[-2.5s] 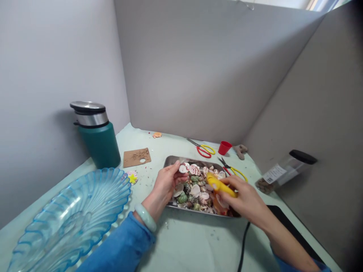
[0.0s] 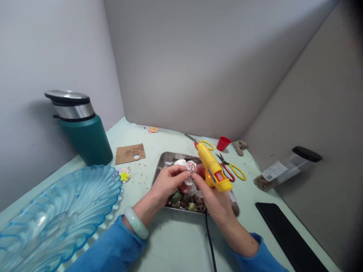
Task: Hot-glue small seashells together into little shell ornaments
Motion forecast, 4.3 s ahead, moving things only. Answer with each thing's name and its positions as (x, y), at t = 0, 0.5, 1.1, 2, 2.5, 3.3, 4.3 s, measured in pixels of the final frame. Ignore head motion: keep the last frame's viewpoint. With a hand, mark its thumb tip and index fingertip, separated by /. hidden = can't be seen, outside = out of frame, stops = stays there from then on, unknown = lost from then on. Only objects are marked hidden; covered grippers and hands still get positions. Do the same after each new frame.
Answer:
yellow hot glue gun: (213, 169) (215, 167) (218, 167) (207, 187) (205, 188) stops
small white seashell ornament: (189, 178) (190, 178) (191, 178) (183, 167) stops
left hand: (194, 172)/(192, 175) (195, 173)/(194, 173) (196, 174)/(194, 175) (182, 165)/(181, 167) stops
right hand: (195, 173)/(198, 169) (198, 172)/(200, 167) (201, 171)/(202, 166) (208, 190)/(204, 182) (205, 190)/(203, 184) stops

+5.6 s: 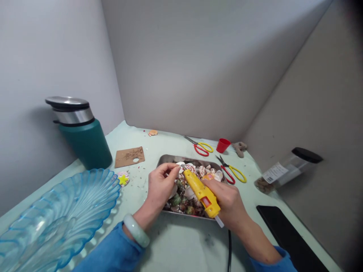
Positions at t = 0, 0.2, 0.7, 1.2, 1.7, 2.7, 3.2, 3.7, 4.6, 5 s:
yellow hot glue gun: (201, 193) (202, 192) (201, 194) (201, 194) (202, 193) (198, 193) (209, 193) (202, 198) stops
left hand: (180, 167)/(180, 169) (179, 167)/(179, 168) (180, 168)/(180, 169) (180, 168)/(180, 168) (181, 167)/(181, 167) (180, 167)/(180, 167) (180, 165)/(179, 166) (183, 168)/(184, 167) (185, 169)/(186, 163) (188, 174)/(186, 167)
right hand: (203, 194)/(201, 186) (204, 193)/(202, 185) (201, 195)/(200, 186) (202, 195)/(201, 187) (202, 194)/(201, 185) (201, 193)/(200, 186) (217, 198)/(214, 187) (188, 168)/(187, 169) (194, 172)/(193, 173) (193, 171)/(192, 169)

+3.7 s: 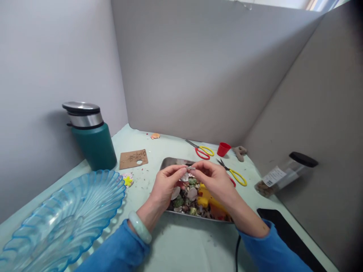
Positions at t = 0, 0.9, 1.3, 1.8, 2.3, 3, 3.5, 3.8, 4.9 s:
left hand: (187, 170)/(187, 169) (189, 171)/(189, 165) (191, 175)/(189, 169) (193, 175)/(189, 170) (192, 175)/(190, 171) (194, 176)/(191, 172) (194, 177)/(191, 173) (194, 177)/(191, 173) (189, 173)/(190, 170)
right hand: (191, 170)/(190, 171) (197, 173)/(196, 174) (196, 173)/(195, 171) (196, 174)/(195, 174) (197, 174)/(195, 175) (197, 174)/(195, 175) (198, 175)/(196, 176) (198, 175)/(195, 175) (193, 177)/(192, 171)

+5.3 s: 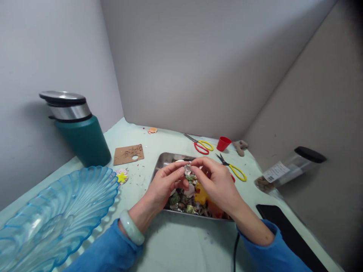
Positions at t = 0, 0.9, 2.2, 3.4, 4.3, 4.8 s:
left hand: (186, 169)/(191, 164) (193, 172)/(196, 171) (189, 168)/(189, 167) (185, 170)/(184, 167) (184, 166)/(183, 163) (181, 163)/(185, 167)
right hand: (194, 167)/(192, 168) (196, 167)/(189, 166) (193, 170)/(188, 169) (189, 171)/(188, 173) (191, 169)/(190, 167) (189, 174)/(183, 166)

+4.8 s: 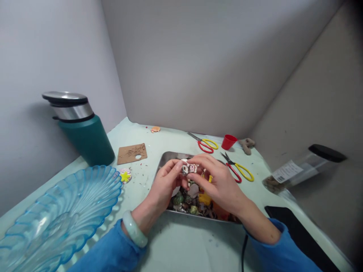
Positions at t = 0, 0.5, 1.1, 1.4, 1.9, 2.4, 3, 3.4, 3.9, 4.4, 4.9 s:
left hand: (184, 162)/(188, 166) (186, 163)/(190, 165) (184, 162)/(187, 167) (183, 162)/(185, 166) (183, 162)/(187, 164) (184, 162)/(187, 164) (190, 168)/(189, 162) (191, 169)/(191, 161) (191, 169)/(191, 161) (193, 171)/(194, 162) (194, 174)/(196, 165)
right hand: (192, 174)/(187, 165) (192, 173)/(189, 166) (193, 173)/(188, 169) (192, 172)/(188, 171) (194, 172)/(190, 169) (193, 173)/(190, 172) (197, 171)/(192, 170) (197, 171)/(192, 169) (196, 169)/(196, 173) (197, 172)/(196, 176) (198, 173)/(198, 179)

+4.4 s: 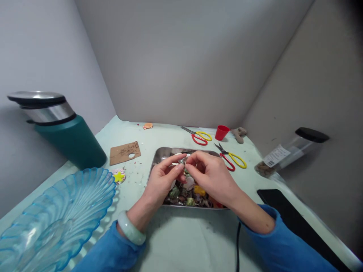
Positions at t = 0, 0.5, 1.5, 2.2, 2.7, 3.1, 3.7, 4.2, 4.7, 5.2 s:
left hand: (185, 165)/(186, 156) (187, 168)/(189, 159) (181, 160)/(185, 156) (181, 161)/(185, 157) (182, 163)/(185, 160) (182, 163)/(185, 161) (182, 161)/(185, 162) stops
right hand: (190, 166)/(189, 170) (191, 167)/(191, 173) (189, 164)/(184, 161) (186, 163)/(187, 164) (186, 164)/(188, 167) (185, 166)/(187, 168) (186, 165)/(187, 169) (187, 164)/(187, 167) (184, 167)/(185, 162) (187, 165)/(183, 159)

